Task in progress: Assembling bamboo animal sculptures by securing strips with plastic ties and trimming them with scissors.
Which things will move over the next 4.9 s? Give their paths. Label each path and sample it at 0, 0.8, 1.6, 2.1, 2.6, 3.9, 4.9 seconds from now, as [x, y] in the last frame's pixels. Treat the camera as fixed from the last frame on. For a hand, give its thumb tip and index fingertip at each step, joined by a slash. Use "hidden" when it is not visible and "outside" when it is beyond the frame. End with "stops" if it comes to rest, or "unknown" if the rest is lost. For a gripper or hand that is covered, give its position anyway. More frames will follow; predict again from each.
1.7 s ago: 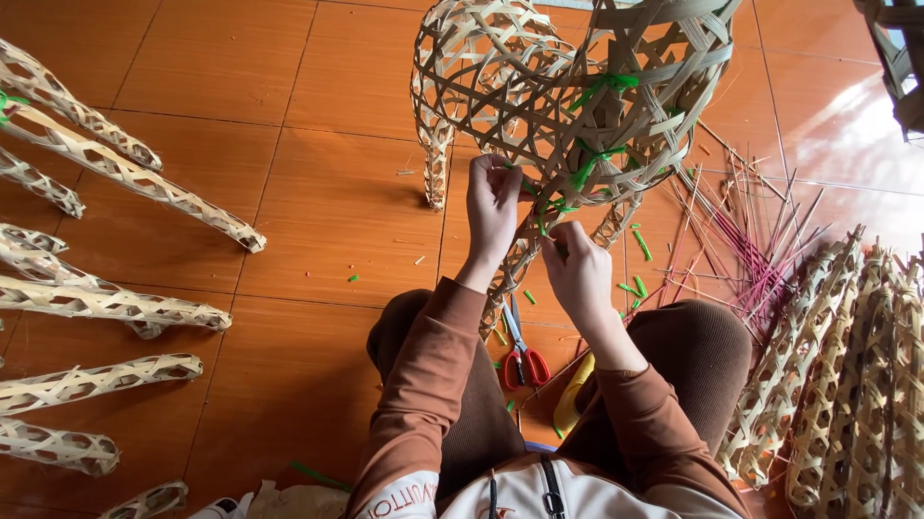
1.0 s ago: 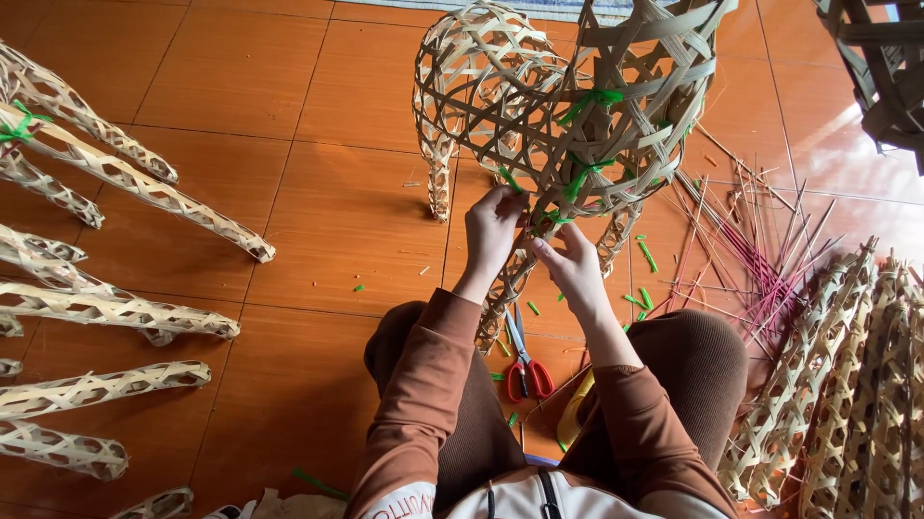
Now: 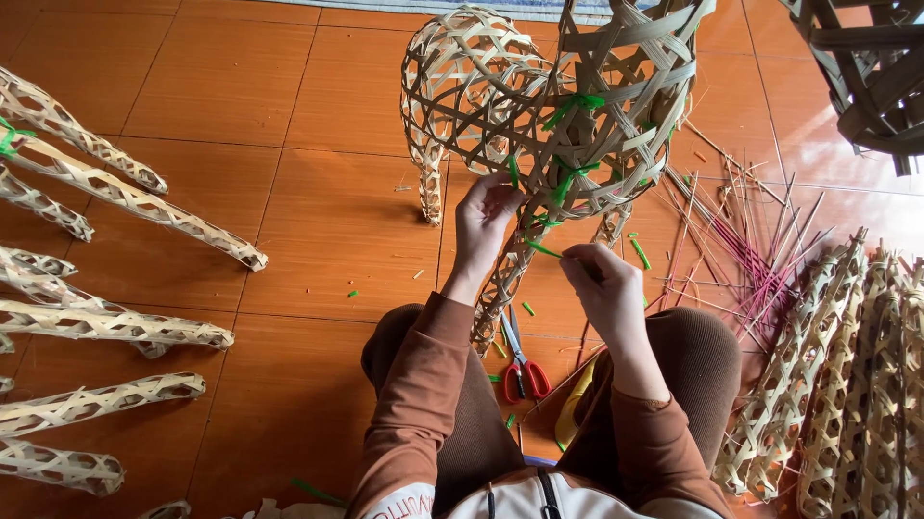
woven bamboo animal sculpture: [556, 118] [561, 124] [564, 122] [577, 120] [587, 120] [579, 119] [575, 122]
green plastic tie: [537, 231] [559, 223] [557, 223] [571, 221] [582, 218] stops
left hand: [523, 192]/[518, 179] [533, 200]/[544, 195] [535, 200]/[545, 194] [548, 204]/[565, 190] [566, 208]/[583, 190] [584, 212]/[577, 195] [573, 208]/[568, 198]
right hand: [565, 263]/[565, 257] [589, 232]/[591, 224] [577, 224]/[576, 220] [587, 221]/[585, 212] [592, 223]/[589, 204] [594, 214]/[598, 194] [580, 209]/[586, 209]

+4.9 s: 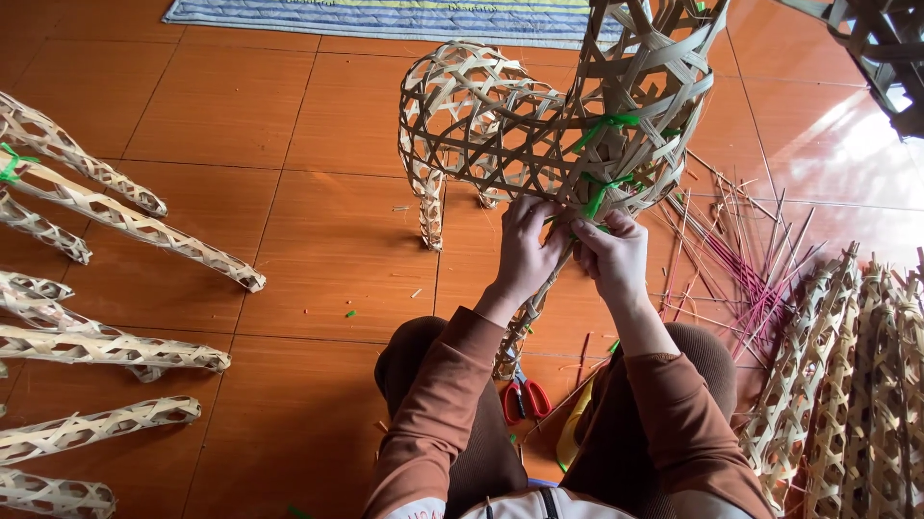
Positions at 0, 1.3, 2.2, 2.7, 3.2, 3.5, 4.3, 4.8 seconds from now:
green plastic tie: [577, 226] [566, 223] [576, 240] [577, 246] [582, 254] [564, 237] stops
left hand: [570, 223]/[565, 214] [567, 226]/[571, 224] [562, 224]/[563, 229] [562, 224]/[563, 228] [578, 234]/[571, 240] [541, 222]/[542, 229] [547, 238]/[555, 238] [548, 235]/[544, 216]
right hand: [576, 223]/[582, 223] [571, 224]/[572, 226] [587, 235]/[583, 215] [597, 254]/[607, 231] [569, 242]/[573, 245] [563, 250]/[569, 245] [562, 240]/[561, 237] [568, 255]/[569, 257]

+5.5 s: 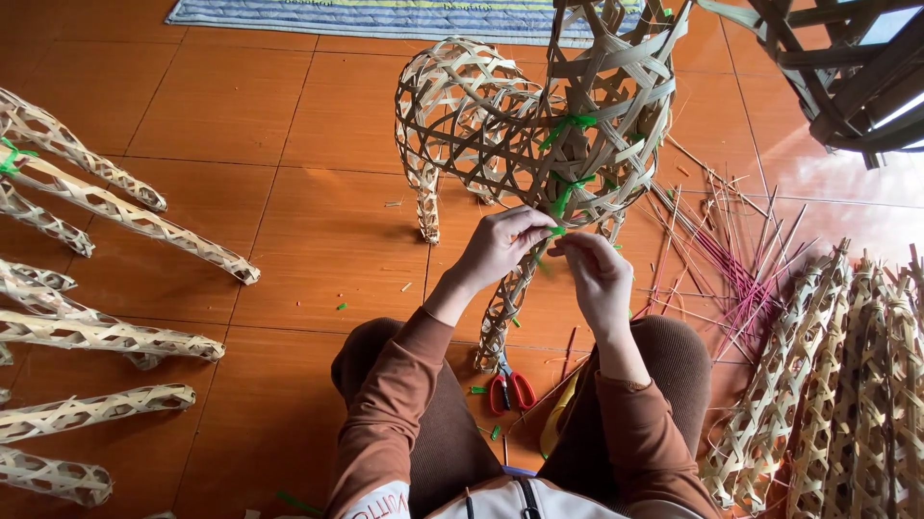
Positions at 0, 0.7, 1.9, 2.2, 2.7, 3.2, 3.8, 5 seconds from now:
woven bamboo animal sculpture: [546, 138] [552, 139] [548, 141] [549, 141] [550, 138] [550, 143] [562, 145] [559, 158]
green plastic tie: [554, 234] [559, 252] [542, 243] [538, 259] [549, 239] [547, 239] [554, 245] [565, 253]
left hand: [550, 232]/[557, 230] [551, 246]/[560, 247] [544, 246]/[548, 240] [534, 255]/[535, 259] [549, 244]/[542, 250] [538, 253]/[546, 246] [545, 256]/[531, 264] [532, 249]/[523, 262]
right hand: [565, 247]/[561, 238] [569, 245]/[562, 261] [550, 252]/[550, 251] [538, 260]/[546, 254] [556, 250]/[551, 228] [550, 256]/[552, 250] [582, 248]/[588, 258] [610, 281]/[612, 280]

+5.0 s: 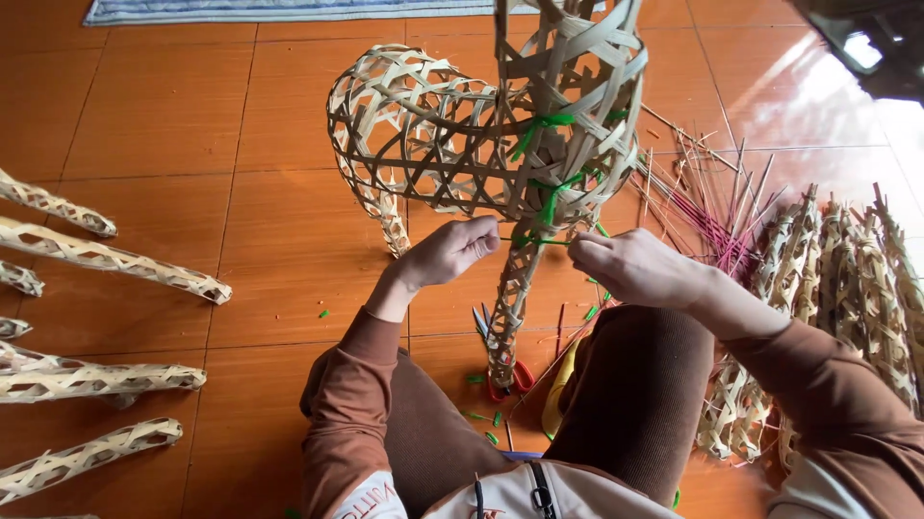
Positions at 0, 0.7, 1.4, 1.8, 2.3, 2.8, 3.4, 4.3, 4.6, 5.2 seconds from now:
woven bamboo animal sculpture: [513, 141] [510, 140] [521, 138] [514, 143] [513, 147] [515, 151] [522, 151] [481, 105] [479, 104] [488, 91]
green plastic tie: [531, 239] [535, 242] [524, 251] [528, 240] [524, 241] [524, 246] [418, 175] [418, 175] [418, 175] [430, 193]
left hand: [496, 240]/[488, 254] [520, 258]/[522, 254] [523, 268]/[516, 259] [516, 257]/[524, 267] [518, 265]/[520, 258] [488, 243]/[487, 249] [519, 311]/[495, 265] [436, 226]/[413, 193] [426, 235]/[391, 190] [406, 181]/[406, 183]
right hand: [579, 263]/[581, 262] [539, 279]/[542, 284] [536, 269]/[530, 266] [532, 259]/[522, 248] [529, 260]/[523, 256] [549, 262]/[554, 265] [595, 211]/[606, 214] [518, 193]/[539, 180] [541, 223]/[573, 220] [510, 366]/[507, 352]

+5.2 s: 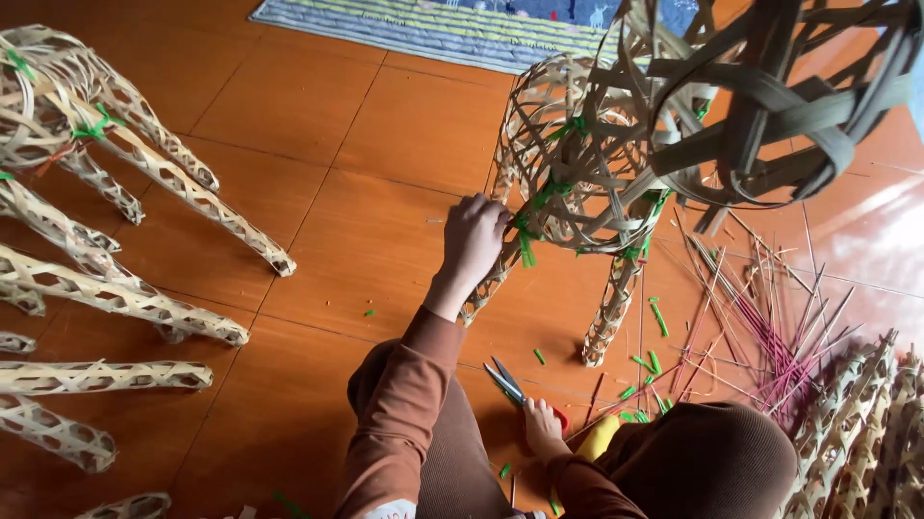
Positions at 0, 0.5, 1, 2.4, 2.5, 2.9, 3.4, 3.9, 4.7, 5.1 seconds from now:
woven bamboo animal sculpture: [606, 151] [602, 144] [607, 153] [610, 153] [610, 153] [612, 152] [610, 152] [606, 152] [591, 167] [585, 166]
red-handled scissors: [525, 404] [530, 392] [537, 381] [526, 269] [525, 267] [528, 262] [528, 258] [525, 312] [530, 396] [530, 396]
green plastic tie: [520, 228] [525, 213] [529, 223] [543, 222] stops
left hand: [503, 211]/[502, 213] [516, 230]/[516, 207] [514, 222]/[518, 227] [507, 287]/[506, 246] [504, 283]/[509, 250] [508, 283]/[515, 255] [509, 276]/[514, 263] [508, 281]/[507, 262] [522, 265]/[500, 217] [515, 255]/[497, 211]
right hand: [529, 416]/[530, 401] [536, 409]/[535, 383] [520, 392]/[520, 390] [523, 271]/[510, 275] [522, 265]/[508, 270] [515, 265]/[512, 272] [516, 252]/[512, 263] [510, 315]/[513, 321] [610, 274]/[657, 216] [602, 267]/[625, 241]

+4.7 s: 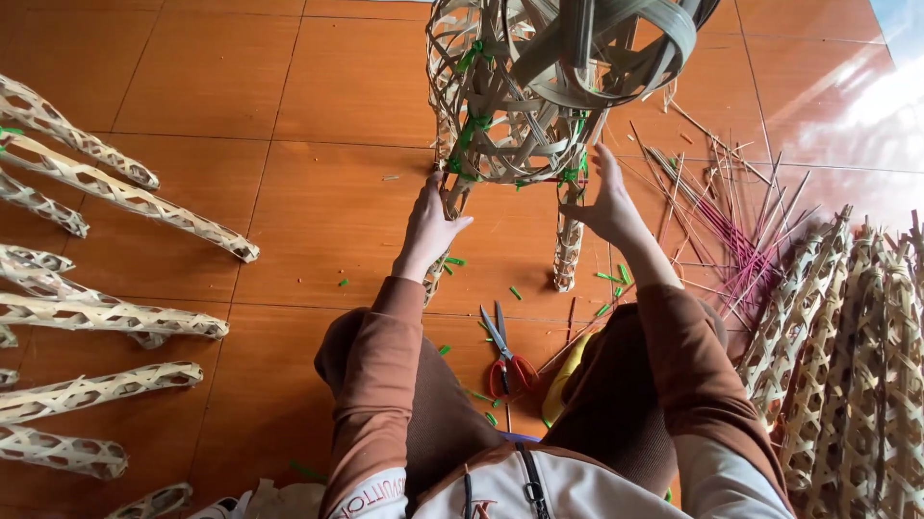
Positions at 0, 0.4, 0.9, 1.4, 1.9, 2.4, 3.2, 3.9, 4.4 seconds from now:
woven bamboo animal sculpture: [523, 98] [519, 98] [506, 104] [497, 112] [488, 111] [488, 110] [496, 97] [515, 84] [512, 84]
left hand: [471, 215]/[440, 169] [464, 207]/[438, 164] [450, 184]/[441, 185] [510, 171]/[526, 134] [501, 160]/[513, 130] [505, 158]/[511, 134] [511, 181]/[532, 148] [453, 193]/[423, 154] [451, 191]/[429, 164]
right hand: [561, 208]/[599, 139] [553, 203]/[571, 172] [549, 210]/[568, 143] [544, 208]/[560, 147] [539, 199]/[549, 149] [560, 173]/[553, 139] [559, 171]/[559, 136] [561, 175]/[564, 174] [550, 171]/[541, 149]

